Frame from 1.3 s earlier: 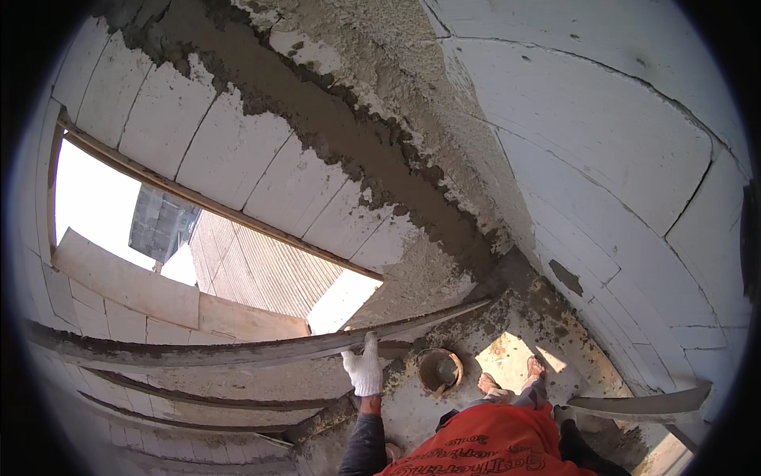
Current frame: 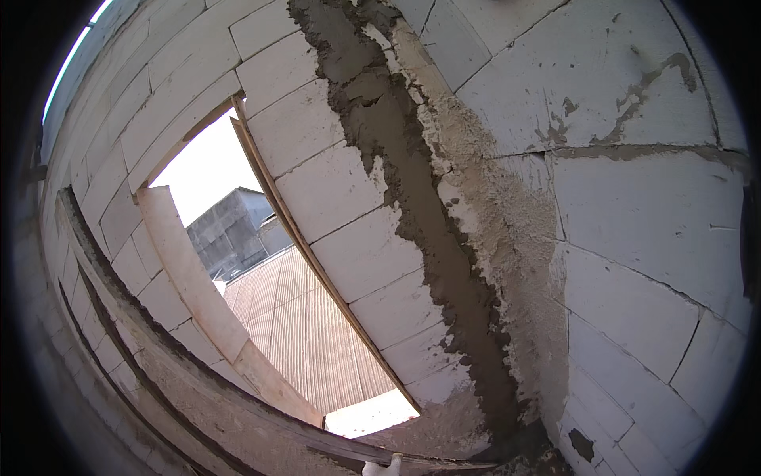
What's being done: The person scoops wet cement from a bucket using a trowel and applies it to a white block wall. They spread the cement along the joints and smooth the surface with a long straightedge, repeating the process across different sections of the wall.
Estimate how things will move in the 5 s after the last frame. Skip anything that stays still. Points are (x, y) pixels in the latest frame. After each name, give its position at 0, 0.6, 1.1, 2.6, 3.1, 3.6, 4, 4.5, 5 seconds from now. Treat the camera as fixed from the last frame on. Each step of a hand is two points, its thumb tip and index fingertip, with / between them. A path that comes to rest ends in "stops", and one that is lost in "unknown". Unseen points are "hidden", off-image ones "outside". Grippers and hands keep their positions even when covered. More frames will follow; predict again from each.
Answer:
long metal straightedge: (238, 402) outside outside outside outside (231, 469) (275, 470) outside outside
wooden-handled trowel: hidden outside hidden outside outside outside (262, 392) outside outside
left hand: (395, 459)/(383, 450) outside outside (107, 429)/(95, 423) (97, 443)/(93, 439) (236, 470)/(223, 466) outside outside outside/(175, 475)
right hand: outside outside outside outside outside outside (266, 408)/(276, 390) outside outside

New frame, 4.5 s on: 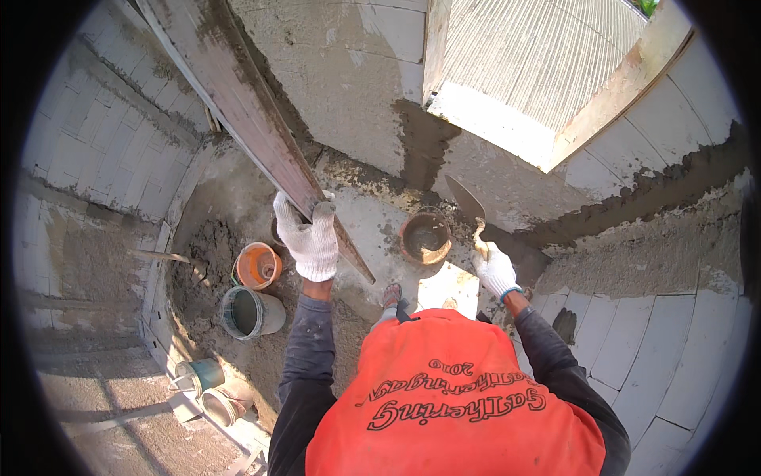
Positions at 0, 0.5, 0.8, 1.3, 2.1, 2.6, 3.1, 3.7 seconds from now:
long metal straightedge: (279, 161) (256, 183) (253, 201) (256, 187) (437, 117) (643, 308) (615, 358) (581, 360)
wooden-handled trowel: (474, 213) (411, 254) (451, 247) (392, 235) (482, 352) (439, 403) (417, 408) (428, 407)
left hand: (324, 202)/(298, 182) (151, 206)/(203, 123) (66, 234)/(101, 158) (50, 213)/(92, 126) (371, 52)/(388, 21) (631, 348)/(643, 321) (616, 388)/(622, 367) (511, 330)/(520, 300)
right hand: (478, 252)/(485, 241) (422, 273)/(429, 266) (450, 280)/(459, 276) (402, 272)/(411, 263) (467, 359)/(467, 365) (422, 401)/(416, 403) (407, 408)/(400, 408) (421, 408)/(416, 409)

